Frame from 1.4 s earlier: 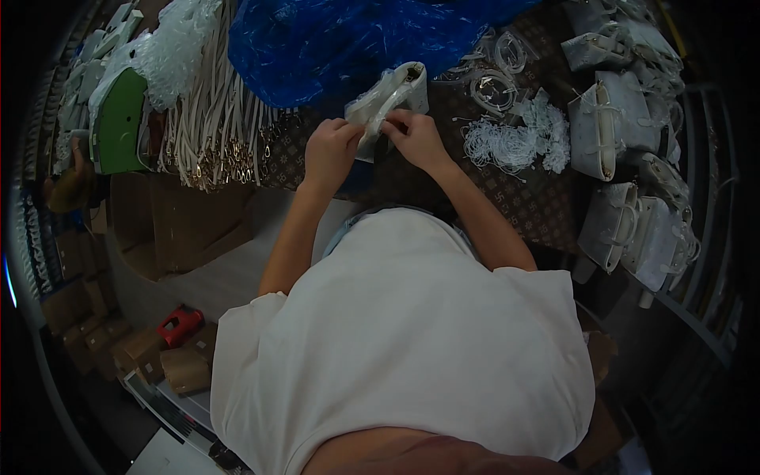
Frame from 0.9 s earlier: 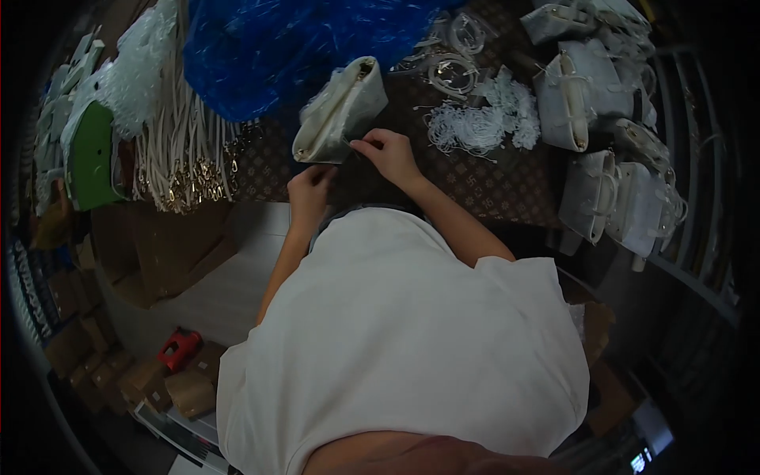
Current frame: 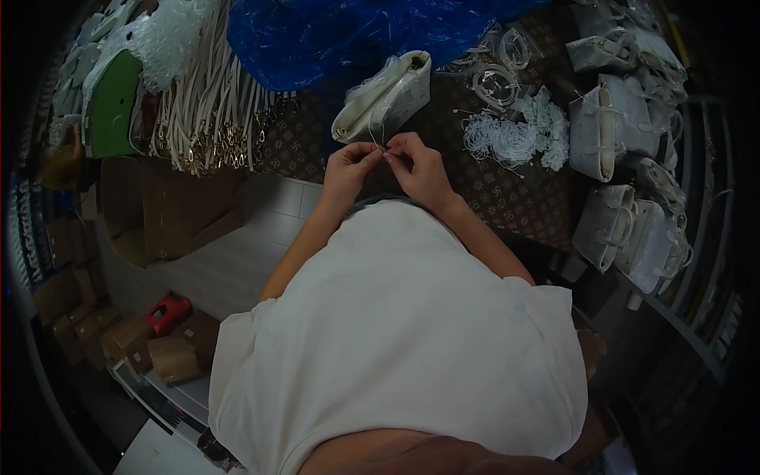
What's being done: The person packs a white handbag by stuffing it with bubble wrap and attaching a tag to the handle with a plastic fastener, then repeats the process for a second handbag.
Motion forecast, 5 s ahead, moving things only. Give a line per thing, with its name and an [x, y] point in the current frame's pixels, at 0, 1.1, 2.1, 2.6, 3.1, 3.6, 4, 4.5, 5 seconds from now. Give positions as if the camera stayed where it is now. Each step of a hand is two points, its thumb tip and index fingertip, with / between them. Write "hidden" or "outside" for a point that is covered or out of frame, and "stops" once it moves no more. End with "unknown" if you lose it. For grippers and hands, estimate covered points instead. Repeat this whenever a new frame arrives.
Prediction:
white handbag: [382, 97] [382, 97] [587, 48] [567, 13] stops
white handbag: hidden hidden hidden hidden hidden outside outside [389, 133] [400, 144]
large blue plastic bag: [350, 36] [350, 36] [350, 36] [350, 36] outside [386, 16] stops
left hand: [379, 152]/[383, 153] [380, 154]/[384, 150] [364, 148]/[365, 151] [373, 116]/[374, 119] outside outside outside [333, 149]/[332, 112] [364, 148]/[368, 116]
right hand: [390, 157]/[393, 146] [392, 154]/[394, 149] [603, 46]/[613, 51] [567, 15]/[579, 20] [483, 6]/outside [510, 36]/[507, 30] [539, 67]/[534, 60] [425, 154]/[424, 110] [526, 105]/[529, 97]

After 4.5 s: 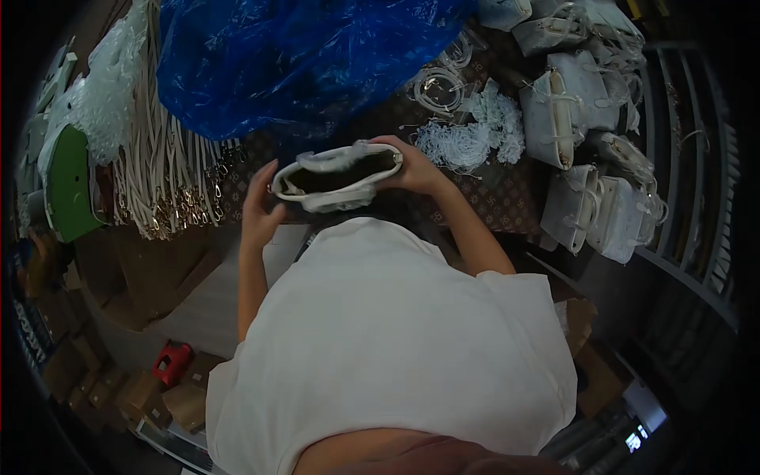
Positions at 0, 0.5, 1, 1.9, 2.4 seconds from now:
white handbag: [337, 177] [349, 187] [361, 171] [368, 171] [367, 168]
small white packet: hidden [490, 92] [489, 90] [389, 160] hidden
left hand: [286, 204]/[276, 168] [316, 197]/[312, 169] [336, 206]/[334, 144] [348, 203]/[343, 139] [349, 200]/[342, 141]
right hand: [377, 189]/[368, 144] [474, 104]/[475, 94] [464, 105]/[470, 97] [421, 138]/[422, 128] [443, 90]/[454, 85]

